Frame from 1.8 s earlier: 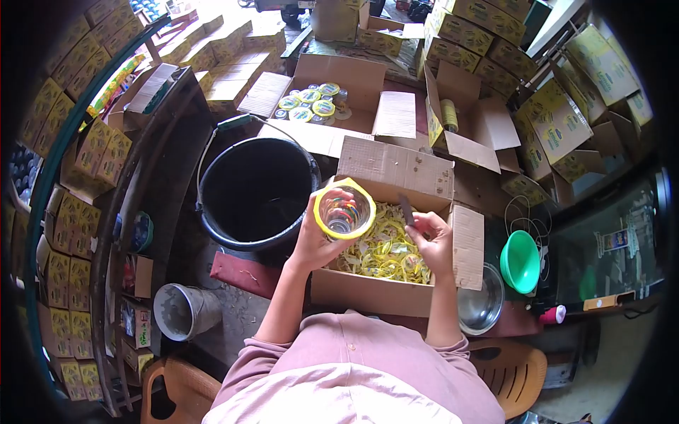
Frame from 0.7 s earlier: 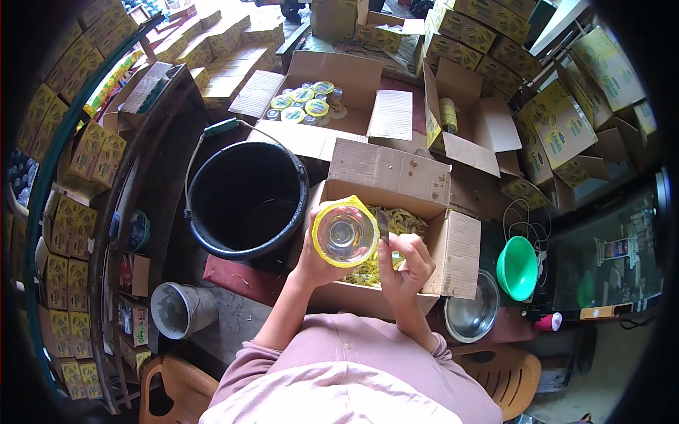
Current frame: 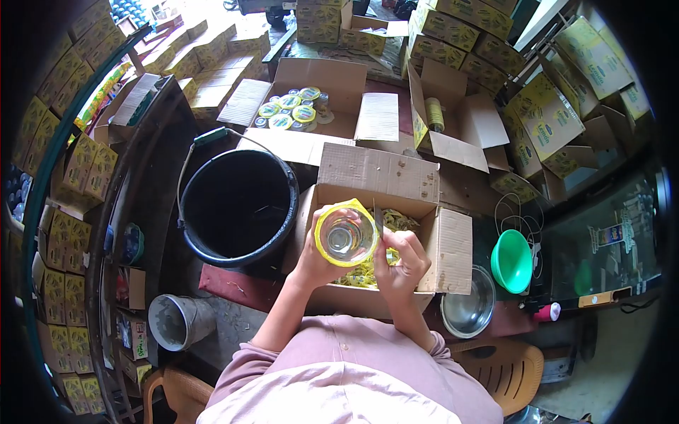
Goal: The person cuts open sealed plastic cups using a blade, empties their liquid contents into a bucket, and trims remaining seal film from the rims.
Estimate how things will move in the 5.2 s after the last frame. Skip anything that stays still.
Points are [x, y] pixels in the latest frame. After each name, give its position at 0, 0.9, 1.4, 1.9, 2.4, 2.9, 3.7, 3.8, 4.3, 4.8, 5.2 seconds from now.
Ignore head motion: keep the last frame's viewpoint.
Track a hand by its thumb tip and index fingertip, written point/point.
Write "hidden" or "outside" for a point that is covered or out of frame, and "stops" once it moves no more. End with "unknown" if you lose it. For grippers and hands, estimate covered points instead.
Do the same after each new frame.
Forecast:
left hand: [367, 254]/[347, 213] [364, 266]/[358, 221] [366, 260]/[356, 216] [366, 272]/[372, 227] [361, 256]/[351, 215] [362, 253]/[343, 211] [363, 262]/[345, 215] [364, 264]/[350, 218] [357, 255]/[350, 207] stops

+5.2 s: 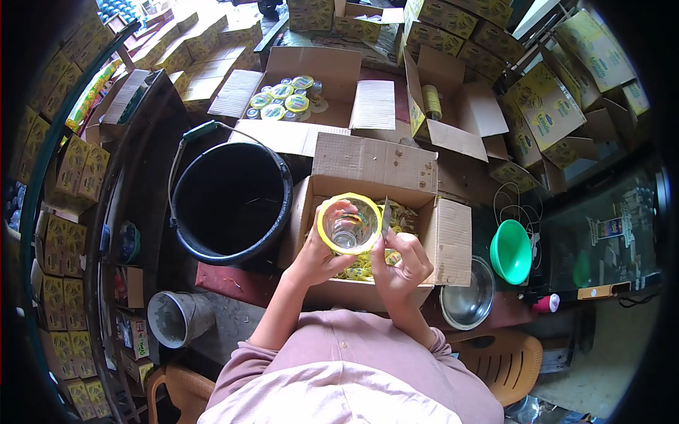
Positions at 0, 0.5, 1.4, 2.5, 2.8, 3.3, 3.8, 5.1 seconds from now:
left hand: [356, 252]/[345, 203] [357, 255]/[348, 205] [355, 263]/[355, 216] [366, 261]/[346, 216] [365, 254]/[357, 207] [358, 253]/[358, 212] [368, 252]/[358, 212] [363, 262]/[363, 218]

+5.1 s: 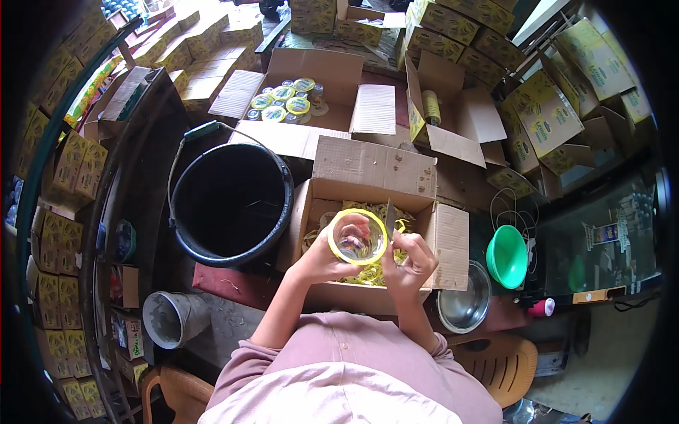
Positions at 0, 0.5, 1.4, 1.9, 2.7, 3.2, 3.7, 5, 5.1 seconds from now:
clear printed plastic cup with yellow rim: [356, 237] [356, 240] [359, 234] [361, 246] [358, 253] [364, 260] [362, 250] stops
flat metal cutter blade: [390, 219] [388, 220] [392, 221] [391, 226] [393, 251] [400, 249] [400, 243] [398, 236] [396, 237]
left hand: [365, 266]/[366, 222] [363, 272]/[360, 219] [368, 260]/[364, 219] [363, 270]/[372, 229] [377, 276]/[358, 235] [379, 283]/[362, 240] [371, 273]/[366, 230] [378, 272]/[370, 231] [378, 270]/[370, 230]
right hand: [387, 243]/[390, 229] [385, 245]/[389, 231] [390, 242]/[394, 228] [388, 242]/[391, 227] [388, 272]/[394, 262] [391, 270]/[399, 257] [394, 263]/[400, 254] [393, 257]/[398, 246] [392, 258]/[397, 247]

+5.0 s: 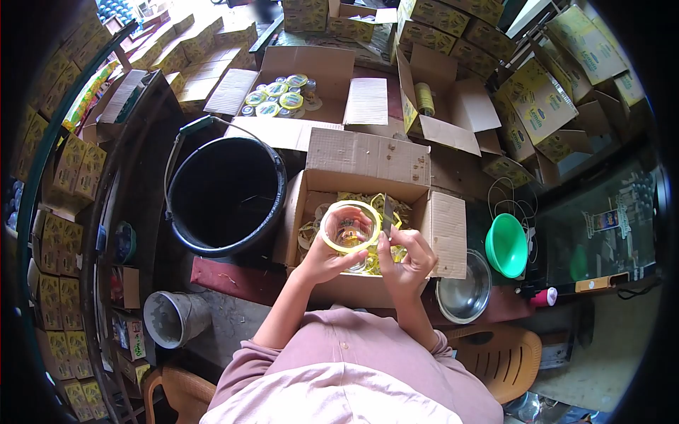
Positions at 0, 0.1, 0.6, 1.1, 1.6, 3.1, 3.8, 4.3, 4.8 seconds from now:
left hand: [369, 253]/[359, 212] [369, 252]/[359, 211] [370, 260]/[368, 220] [367, 253]/[361, 211] [368, 263]/[364, 218] [366, 254]/[362, 209] [365, 245]/[345, 204] [367, 254]/[357, 209] [369, 255]/[365, 211]

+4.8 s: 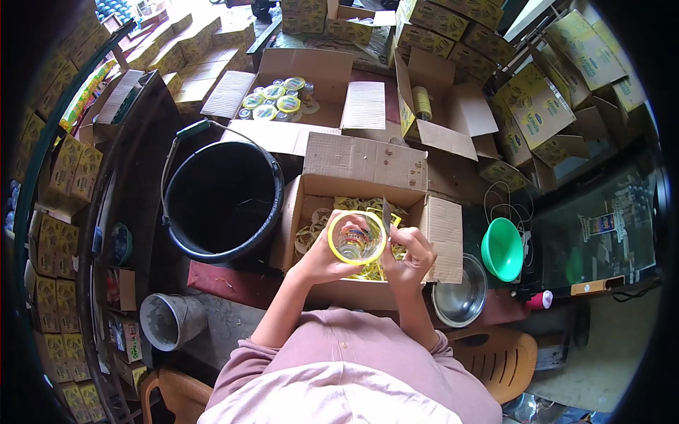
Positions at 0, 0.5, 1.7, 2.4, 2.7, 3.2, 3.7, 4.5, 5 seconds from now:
clear printed plastic cup with yellow rim: [355, 238] [354, 234] [353, 227] [352, 230] [356, 237] [358, 239] [347, 234] [328, 225] [231, 191]
flat metal cutter blade: [386, 215] [384, 222] [383, 222] [384, 221] [385, 218] [387, 216] [395, 220] [399, 230] [380, 248]
left hand: [367, 263]/[363, 219] [363, 260]/[354, 220] [363, 250]/[356, 212] [360, 254]/[356, 215] [360, 260]/[362, 221] [360, 265]/[365, 221] [356, 259]/[355, 218] [347, 247]/[332, 202] [207, 199]/[223, 184]
right hand: [387, 239]/[389, 225] [384, 241]/[386, 232] [384, 239]/[387, 229] [384, 241]/[387, 230] [388, 239]/[388, 226] [387, 239]/[388, 226] [388, 240]/[398, 209] [400, 242]/[403, 223] [388, 258]/[391, 242]

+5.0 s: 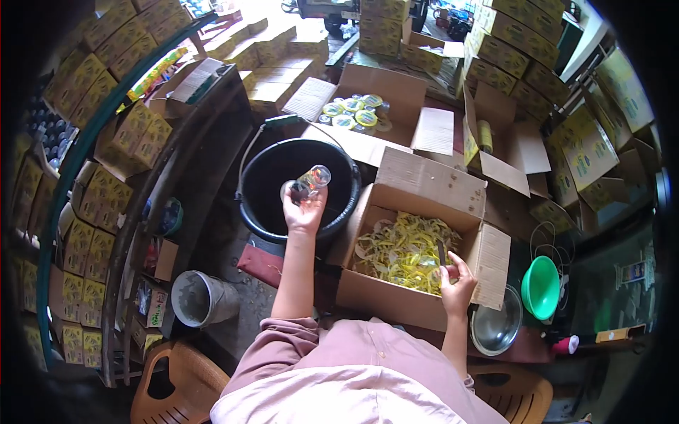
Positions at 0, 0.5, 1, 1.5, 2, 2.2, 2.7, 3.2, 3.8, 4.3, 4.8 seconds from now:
clear printed plastic cup with yellow rim: [310, 183] [304, 188] [316, 188] [383, 186] [405, 188] [405, 183] [410, 200] [327, 174] [302, 186] [309, 189] [310, 190]
flat metal cutter blade: [441, 254] [463, 278] [472, 294] stops
clear printed plastic cup with yellow rim: [463, 168] [463, 168] [463, 168] [463, 168] [456, 173] [474, 147] [483, 197] [403, 143] [310, 165] stops
left hand: [285, 185]/[303, 175] [284, 187]/[301, 176] [293, 185]/[308, 180] [380, 187]/[368, 171] [401, 196]/[383, 170] [394, 182]/[380, 164] [387, 196]/[392, 196] [301, 181]/[323, 175] [280, 189]/[308, 179] [280, 187]/[304, 175] [287, 178]/[309, 168]
right hand: [444, 269]/[449, 254] [460, 290]/[470, 282] [467, 296]/[484, 294] [487, 222]/[502, 212] [458, 171]/[462, 164] [479, 153]/[487, 146] [506, 212]/[504, 199] [440, 159]/[445, 132] [303, 164]/[311, 130] [292, 154]/[311, 126] [291, 162]/[302, 149]

